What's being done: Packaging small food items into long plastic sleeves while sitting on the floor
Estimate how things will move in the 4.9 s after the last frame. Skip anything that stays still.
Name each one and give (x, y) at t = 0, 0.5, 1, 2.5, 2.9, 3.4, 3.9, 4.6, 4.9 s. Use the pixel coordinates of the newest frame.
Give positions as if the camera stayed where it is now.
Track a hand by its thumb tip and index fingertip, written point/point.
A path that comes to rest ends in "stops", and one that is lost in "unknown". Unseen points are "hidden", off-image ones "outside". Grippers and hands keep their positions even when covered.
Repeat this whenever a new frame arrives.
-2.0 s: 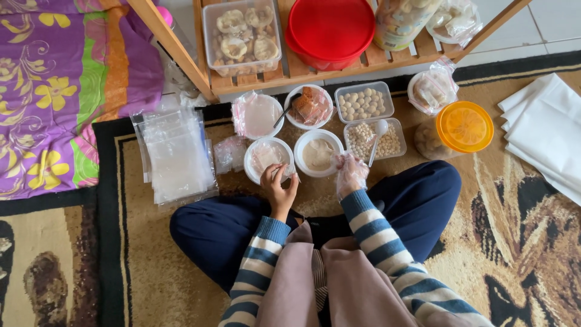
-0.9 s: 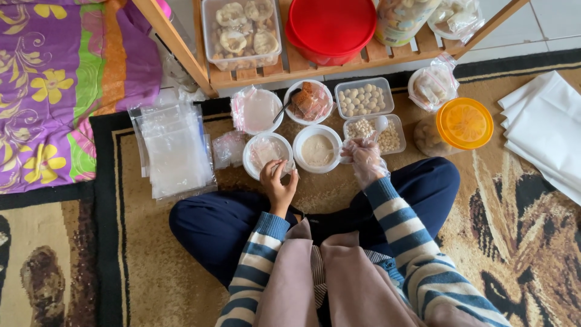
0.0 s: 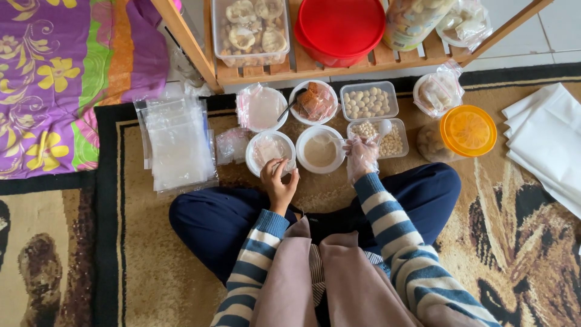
small clear sachet of white powder: (288, 165) (287, 166) (289, 165) (292, 162) (292, 162) (293, 165) (313, 166) (328, 170) (329, 173)
left hand: (296, 170)/(287, 160) (296, 169)/(287, 159) (296, 168)/(288, 159) (298, 169)/(291, 157) (299, 168)/(291, 158) (299, 170)/(292, 159) (312, 168)/(311, 152) (320, 172)/(316, 158) (319, 175)/(313, 165)
right hand: (354, 135)/(353, 136) (362, 153)/(363, 156) (356, 136)/(354, 138) (347, 135)/(344, 137) (356, 141)/(355, 141) (353, 139)/(352, 140) (359, 155)/(373, 145) (357, 161)/(337, 152) (344, 173)/(339, 157)

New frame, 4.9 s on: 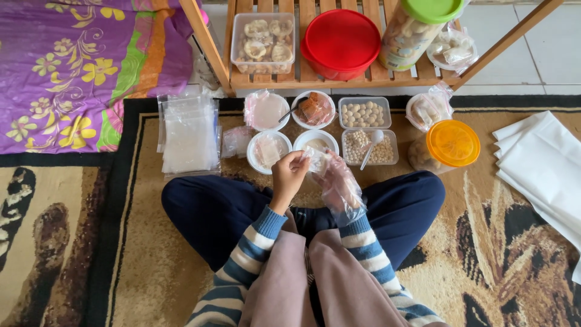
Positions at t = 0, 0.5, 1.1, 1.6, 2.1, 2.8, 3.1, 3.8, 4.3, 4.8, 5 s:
small clear sachet of white powder: (317, 161) (321, 164) (322, 162) (325, 164) (322, 159) (321, 153) (325, 154) (313, 141) (309, 132) stops
left hand: (308, 161)/(303, 153) (316, 163)/(312, 154) (318, 167)/(319, 154) (317, 171)/(322, 158) (315, 166)/(320, 151) (315, 157)/(318, 144) (318, 155)/(322, 141) (309, 141)/(307, 122) (296, 132)/(289, 118) (301, 129)/(291, 116) (303, 131)/(294, 118)
right hand: (330, 161)/(328, 149) (331, 170)/(333, 153) (329, 170)/(330, 159) (332, 163)/(334, 165) (328, 164)/(331, 164) (330, 157)/(334, 155) (327, 156)/(330, 152) (313, 139)/(324, 141) (317, 128)/(326, 128) (325, 123)/(323, 126) (322, 122)/(321, 125)

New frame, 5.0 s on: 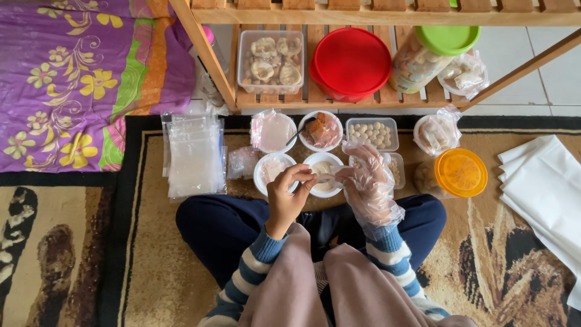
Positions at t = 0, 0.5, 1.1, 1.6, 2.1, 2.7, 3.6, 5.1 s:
small clear sachet of white powder: (325, 180) (329, 180) (314, 188) (329, 188) (276, 172) stops
small sachet of orange-brown seasoning: hidden hidden hidden hidden hidden hidden (240, 154) (315, 176)
left hand: (318, 179)/(309, 168) (320, 183)/(323, 174) (308, 187)/(306, 181) (325, 186)/(322, 181) (277, 174)/(273, 167) (253, 165)/(244, 155) (244, 154)/(234, 146) (317, 180)/(316, 177)
right hand: (339, 175)/(337, 178) (337, 174)/(343, 179) (315, 182)/(325, 184) (333, 184)/(347, 184) (352, 188)/(353, 179) (328, 182)/(326, 175) (327, 183)/(328, 177) (332, 166)/(334, 145)

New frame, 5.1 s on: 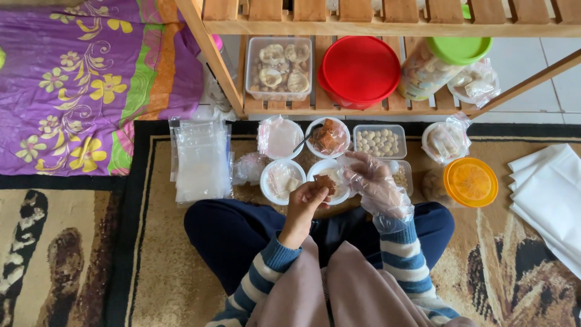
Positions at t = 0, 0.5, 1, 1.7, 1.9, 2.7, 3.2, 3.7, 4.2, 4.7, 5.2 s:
small sachet of orange-brown seasoning: (325, 185) (338, 193) (343, 193) (340, 192) (341, 192) (338, 187) (341, 184) (338, 189) (340, 188) (328, 192) (326, 197)
left hand: (327, 189)/(326, 186) (330, 192)/(329, 188) (342, 197)/(344, 199) (339, 192)/(337, 188) (336, 192)/(334, 190) (341, 198)/(330, 175) (341, 190)/(333, 175) (340, 190)/(336, 190) (334, 190)/(331, 192) (330, 193)/(326, 194) (324, 194)/(320, 197)
right hand: (343, 176)/(344, 154) (350, 179)/(349, 166) (357, 177)/(354, 165) (355, 181)/(356, 159) (355, 182)/(357, 162) (355, 177)/(357, 166) (353, 186)/(352, 182) (347, 186)/(345, 185) (354, 181)/(354, 183) (331, 189)/(335, 194) (333, 189)/(343, 190)

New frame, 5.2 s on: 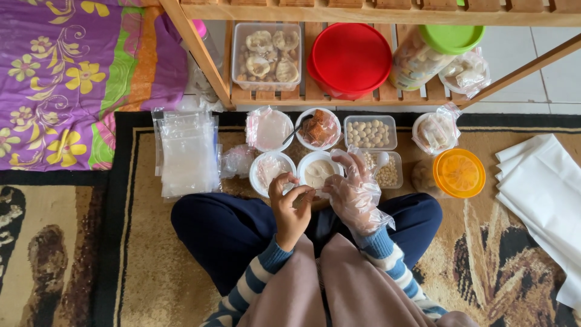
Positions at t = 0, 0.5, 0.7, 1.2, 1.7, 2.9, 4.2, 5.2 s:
small sachet of orange-brown seasoning: (313, 193) (282, 178) (256, 160) (270, 167) (272, 176) (281, 179) stops
long clear plastic sleeve: (189, 154) (189, 154) (189, 154) (189, 154) (189, 154) (176, 144) (318, 177) (341, 194)
left hand: (312, 189)/(308, 193) (275, 175)/(273, 178) (251, 166)/(248, 166) (271, 166)/(268, 164) (279, 172)/(276, 170) (202, 155)/(157, 139) (335, 222)/(296, 175) (313, 185)/(319, 183)
right hand: (320, 186)/(331, 186) (348, 169)/(357, 174) (364, 177)/(370, 176) (364, 184)/(368, 179) (363, 186)/(367, 181) (328, 171)/(331, 165) (354, 151)/(349, 158) (361, 177)/(360, 179)

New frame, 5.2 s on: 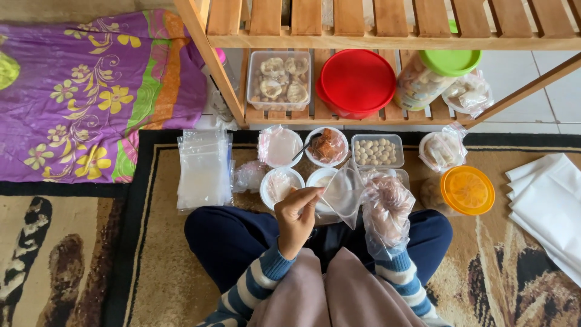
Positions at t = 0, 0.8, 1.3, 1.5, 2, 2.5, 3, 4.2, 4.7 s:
long clear plastic sleeve: (343, 193) (299, 191) (294, 192) (286, 178) (292, 166) (300, 168) (309, 167) (353, 189) (354, 203)
left hand: (319, 192)/(325, 190) (306, 194)/(314, 192) (314, 197)/(327, 196) (328, 198)/(338, 199) (312, 176)/(315, 155) (331, 179)/(302, 155) (338, 188)/(299, 159) (330, 185)/(303, 144) (317, 174)/(319, 160)
right hand: (364, 184)/(363, 186) (335, 192)/(336, 190) (336, 198)/(328, 192) (343, 206)/(338, 199) (332, 203)/(318, 175) (331, 191)/(324, 162) (352, 184)/(353, 161) (324, 186)/(336, 143) (329, 205)/(330, 157)

